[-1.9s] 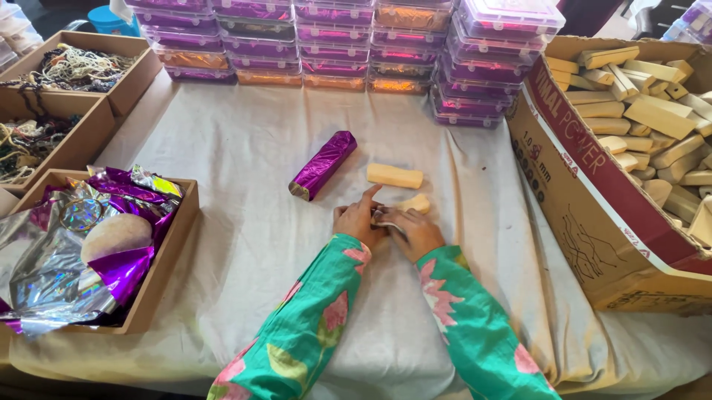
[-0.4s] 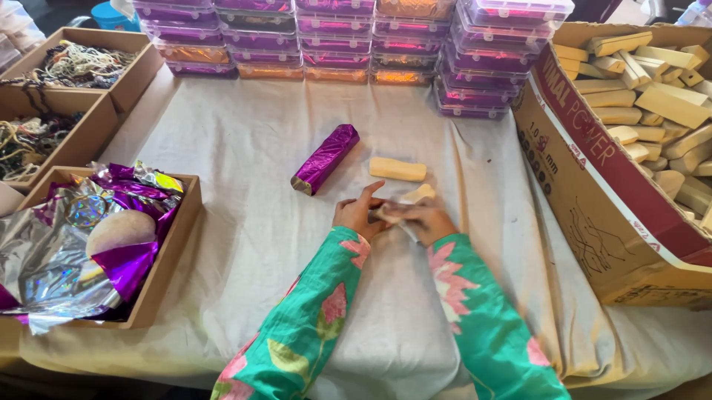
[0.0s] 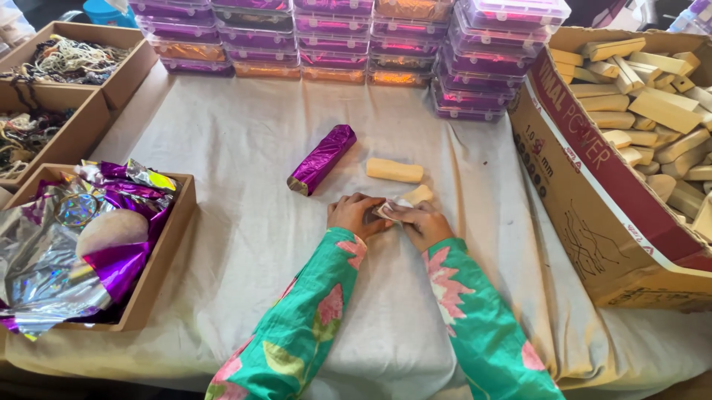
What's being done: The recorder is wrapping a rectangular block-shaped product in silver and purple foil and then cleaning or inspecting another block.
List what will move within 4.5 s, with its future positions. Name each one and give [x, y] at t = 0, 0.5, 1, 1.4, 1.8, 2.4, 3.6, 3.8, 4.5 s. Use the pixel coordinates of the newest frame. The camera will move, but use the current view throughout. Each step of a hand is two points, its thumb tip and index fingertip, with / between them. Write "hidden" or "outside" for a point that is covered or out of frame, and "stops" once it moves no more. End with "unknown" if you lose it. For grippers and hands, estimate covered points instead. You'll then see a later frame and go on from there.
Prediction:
pale wooden block: [408, 201] [407, 200] [408, 200] [405, 199] [402, 202] [399, 201] [381, 185] [391, 194] [440, 212]
small white sandpaper piece: [390, 211] [393, 205] [395, 205] [401, 197] [425, 193] [421, 191] [400, 211] [415, 200] [455, 173]
left hand: [391, 226]/[382, 202] [391, 222]/[380, 203] [392, 223]/[382, 204] [389, 221]/[381, 199] [381, 219]/[375, 185] [385, 219]/[380, 181] [401, 223]/[359, 157] [396, 217]/[370, 166] [417, 236]/[418, 214]
right hand: [412, 221]/[392, 204] [413, 222]/[390, 202] [412, 223]/[391, 205] [415, 215]/[397, 196] [430, 208]/[410, 188] [430, 196]/[418, 179] [405, 201]/[395, 184] [418, 195]/[409, 192] [472, 181]/[447, 178]

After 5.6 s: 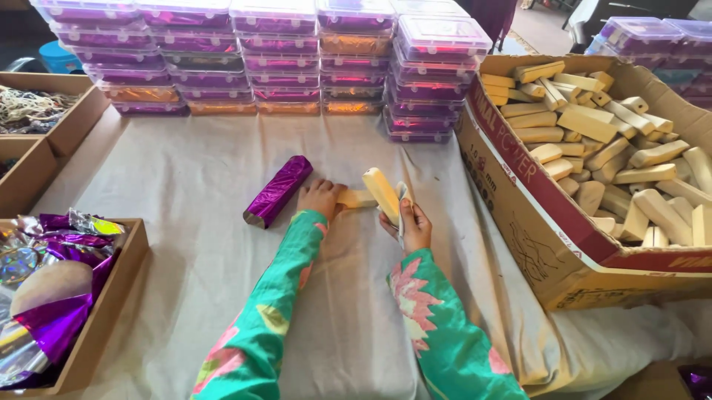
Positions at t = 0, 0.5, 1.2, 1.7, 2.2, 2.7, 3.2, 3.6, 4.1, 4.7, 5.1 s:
pale wooden block: [384, 194] [361, 216] [369, 211] stops
pale wooden block: [357, 199] [347, 246] [351, 232] [352, 232] [352, 233] [352, 236] [349, 236] [351, 236] [353, 236] [355, 234] [359, 233]
small white sandpaper piece: [403, 207] [382, 223] [355, 224] [360, 226] [364, 228] [364, 230] [361, 231] [359, 233] [363, 232] [347, 240] [340, 253]
left hand: [346, 211]/[345, 187] [333, 262]/[329, 215] [341, 248]/[316, 201] [342, 249]/[318, 203] [342, 251]/[320, 204] [336, 253]/[323, 207] [336, 253]/[322, 208] [336, 253]/[323, 208] [336, 255]/[324, 208] [336, 253]/[330, 212] [333, 255]/[330, 212]
right hand: [405, 201]/[397, 199] [381, 220]/[380, 206] [367, 243]/[352, 217] [372, 240]/[361, 218] [379, 244]/[359, 223] [373, 245]/[358, 232] [372, 239]/[359, 227] [368, 240]/[351, 227] [373, 238]/[359, 226] [361, 248]/[345, 234] [331, 261]/[327, 237]

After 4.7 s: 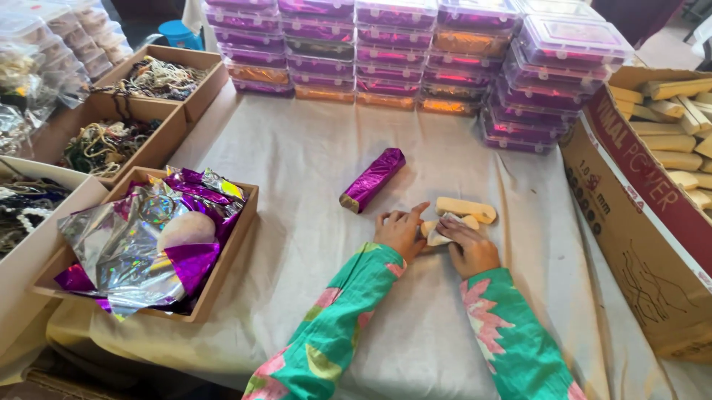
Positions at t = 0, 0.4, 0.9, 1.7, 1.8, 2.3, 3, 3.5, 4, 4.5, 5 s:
small white sandpaper piece: [441, 232] [434, 244] [454, 225] [447, 225] [464, 220] [459, 219] [459, 221] [469, 217] [467, 218] [457, 221] [465, 219]
right hand: [453, 243]/[440, 226] [424, 250]/[423, 226] [454, 240]/[445, 227] [455, 241]/[443, 224] [467, 237]/[455, 220] [466, 239]/[452, 223] [464, 241]/[452, 225] [472, 236]/[461, 220] [474, 234]/[462, 219] [462, 238]/[451, 223] [468, 236]/[458, 222]

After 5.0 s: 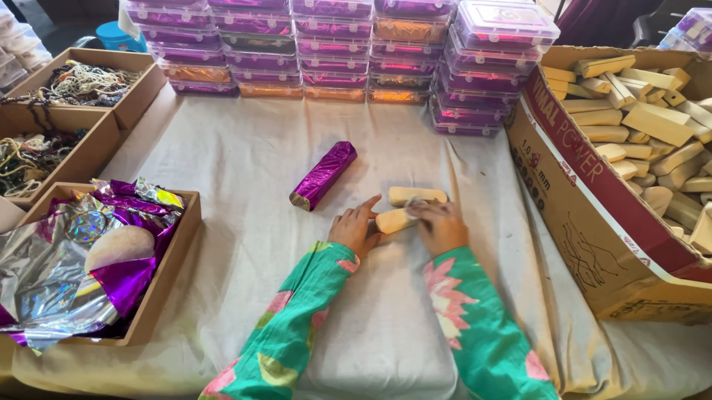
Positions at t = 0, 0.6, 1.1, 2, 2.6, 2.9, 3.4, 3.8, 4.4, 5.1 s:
small white sandpaper piece: [414, 208] [412, 205] [410, 211] [399, 215] [423, 204] [381, 219] [380, 222] [398, 218] [382, 221] [406, 213]
left hand: [379, 238]/[377, 194] [382, 237]/[377, 194] [380, 239]/[377, 198] [380, 238]/[377, 197] [382, 238]/[381, 201] [380, 237]/[380, 200] [384, 236]/[378, 212] [384, 235]/[380, 212] [385, 235]/[378, 214] [383, 234]/[377, 205]
right hand: [418, 225]/[407, 212] [418, 221]/[407, 207] [412, 225]/[403, 213] [407, 223]/[401, 214] [423, 215]/[418, 203] [393, 235]/[383, 222] [395, 238]/[383, 223] [405, 234]/[394, 220] [397, 238]/[384, 223] [413, 226]/[404, 212]

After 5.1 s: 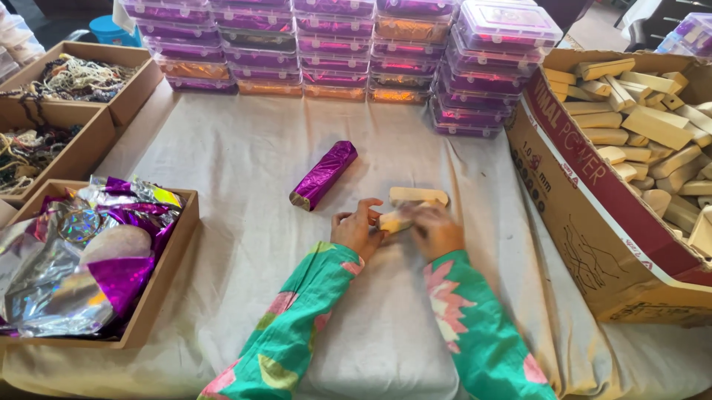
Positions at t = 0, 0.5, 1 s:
small white sandpaper piece: [407, 213] [411, 210] [384, 220]
right hand: [415, 226]/[405, 212] [419, 222]/[407, 206] [397, 237]/[382, 219]

